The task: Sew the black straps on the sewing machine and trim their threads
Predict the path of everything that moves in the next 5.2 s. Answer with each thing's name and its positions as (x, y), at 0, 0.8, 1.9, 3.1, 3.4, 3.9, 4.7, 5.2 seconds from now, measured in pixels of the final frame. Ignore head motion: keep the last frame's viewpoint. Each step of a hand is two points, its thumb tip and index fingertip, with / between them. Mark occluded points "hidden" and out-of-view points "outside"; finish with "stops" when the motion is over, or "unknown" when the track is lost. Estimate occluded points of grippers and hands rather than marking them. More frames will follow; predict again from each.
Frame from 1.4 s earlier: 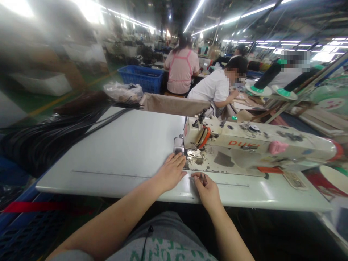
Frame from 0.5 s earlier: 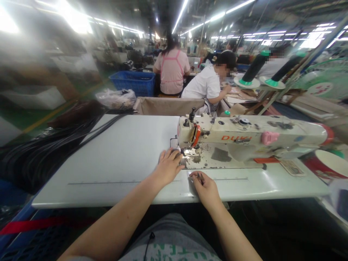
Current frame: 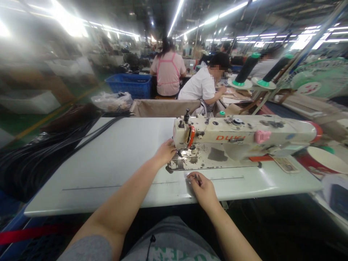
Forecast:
black strap: hidden (163, 131) (163, 142) (150, 159) (150, 161) (173, 195) (178, 195) (179, 195)
black strap: hidden hidden hidden hidden hidden hidden (295, 246) (308, 241)
thread snips: (197, 180) (197, 180) (197, 180) (307, 260) outside outside (261, 238) (278, 232)
left hand: (176, 149)/(180, 146) (175, 153)/(176, 153) (183, 169)/(181, 162) (183, 176)/(182, 172) (181, 178)/(180, 173) (182, 177)/(182, 171) (181, 178)/(183, 173) (177, 176)/(181, 172)

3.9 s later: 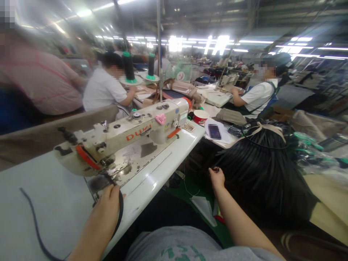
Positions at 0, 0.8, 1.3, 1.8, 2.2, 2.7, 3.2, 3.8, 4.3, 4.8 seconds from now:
black strap: (119, 221) (125, 215) (126, 214) (125, 215) (133, 209) (125, 198) (93, 170) (80, 160) (72, 153) (76, 148)
black strap: hidden (207, 168) (207, 162) (179, 178) (164, 165) (146, 178) (143, 175) (137, 181) (135, 183) (114, 195)
thread snips: (216, 169) (196, 179) (198, 169) (189, 164) (168, 174) (162, 185) (159, 181) (154, 186) (153, 188) (134, 198)
left hand: (120, 194)/(119, 188) (120, 197)/(121, 189) (114, 199)/(118, 190) (115, 195)/(118, 187) (114, 194)/(118, 185) (113, 194)/(117, 187) (113, 193)/(117, 187) (110, 193)/(116, 185) (106, 189)/(110, 180) (94, 170)/(94, 162)
right hand: (210, 166)/(211, 168) (194, 172)/(194, 177) (192, 166)/(191, 170) (184, 161)/(184, 165) (163, 176)/(162, 173) (155, 188)/(155, 186) (148, 185)/(149, 179) (142, 190)/(144, 184) (142, 191)/(143, 186) (127, 199)/(121, 189)

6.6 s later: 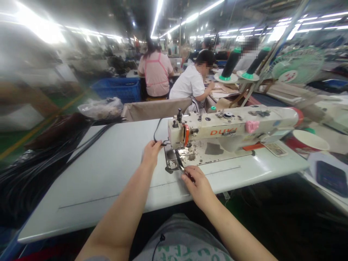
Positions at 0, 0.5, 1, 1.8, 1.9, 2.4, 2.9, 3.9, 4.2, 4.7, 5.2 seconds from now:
black strap: (156, 133) (138, 145) (131, 150) (124, 156) (124, 157) (123, 158) (124, 156) (5, 224) hidden hidden hidden
black strap: (179, 161) (176, 156) (174, 155) (174, 155) (174, 155) (174, 155) (176, 155) (173, 148) (173, 148) (175, 153) (178, 162)
thread snips: (189, 175) (165, 170) (153, 171) (144, 178) (144, 179) (145, 178) (182, 180) (185, 180) (185, 180) (183, 180) (184, 185)
left hand: (161, 140)/(160, 144) (150, 160)/(147, 159) (141, 175)/(139, 172) (134, 186)/(133, 183) (134, 188)/(133, 184) (133, 190)/(132, 187) (123, 183)/(122, 180) outside unknown
right hand: (183, 174)/(182, 173) (164, 165)/(162, 175) (152, 167)/(152, 177) (145, 174)/(146, 185) (144, 174)/(146, 186) (146, 174)/(148, 185) (185, 180)/(181, 167) (184, 178)/(182, 167) (184, 178)/(182, 167) (185, 178)/(182, 168) (185, 182)/(183, 169)

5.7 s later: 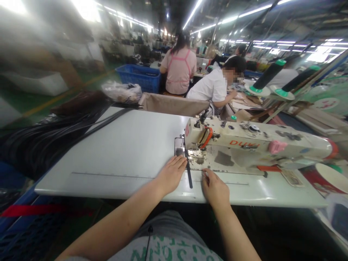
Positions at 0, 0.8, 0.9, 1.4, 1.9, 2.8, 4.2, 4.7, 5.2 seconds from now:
black strap: (189, 170) hidden hidden hidden hidden hidden (172, 137) (170, 149) (173, 148)
left hand: (181, 169)/(188, 162) (184, 167)/(187, 160) (184, 165)/(187, 158) (183, 162)/(187, 156) (180, 153)/(184, 151) (184, 147)/(186, 145) (187, 163)/(186, 160) (186, 174)/(188, 166) (192, 182)/(194, 169)
right hand: (207, 176)/(204, 171) (207, 179)/(203, 173) (207, 179)/(203, 174) (207, 179)/(204, 174) (207, 179)/(204, 174) (208, 181)/(204, 174) (207, 182)/(204, 176) (209, 177)/(205, 172) (222, 168)/(220, 159)

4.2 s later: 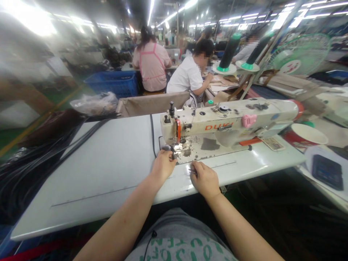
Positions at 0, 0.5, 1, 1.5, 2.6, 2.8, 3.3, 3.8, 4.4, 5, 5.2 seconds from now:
black strap: (153, 138) (152, 150) (154, 148) (156, 140) (163, 187) (181, 198) (173, 196) (180, 185) (182, 205) (184, 183) (184, 182)
small gray cloth scrap: (210, 144) (210, 144) (207, 147) (178, 165) (205, 155) (226, 161) (204, 153) (209, 154) (204, 153) stops
left hand: (175, 159)/(173, 155) (176, 169)/(176, 161) (181, 176)/(181, 163) (172, 158)/(176, 156) (172, 176)/(175, 169) (182, 196)/(185, 182) (175, 199)/(172, 202) (172, 220)/(172, 209) (178, 192)/(180, 188) (171, 166)/(181, 163) (172, 165)/(180, 161)
right hand: (196, 171)/(193, 166) (197, 167)/(192, 162) (209, 154)/(206, 145) (177, 178)/(174, 165) (199, 163)/(205, 154) (213, 166)/(220, 158) (191, 161)/(197, 151) (201, 162)/(206, 153) (206, 161)/(204, 152) (213, 161)/(212, 151) (212, 161)/(212, 152)

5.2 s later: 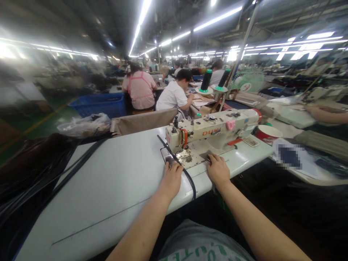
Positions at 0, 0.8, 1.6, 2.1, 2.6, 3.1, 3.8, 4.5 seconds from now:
black strap: (192, 185) (190, 181) (190, 185) (187, 185) (187, 185) (184, 185) (184, 179) (174, 161)

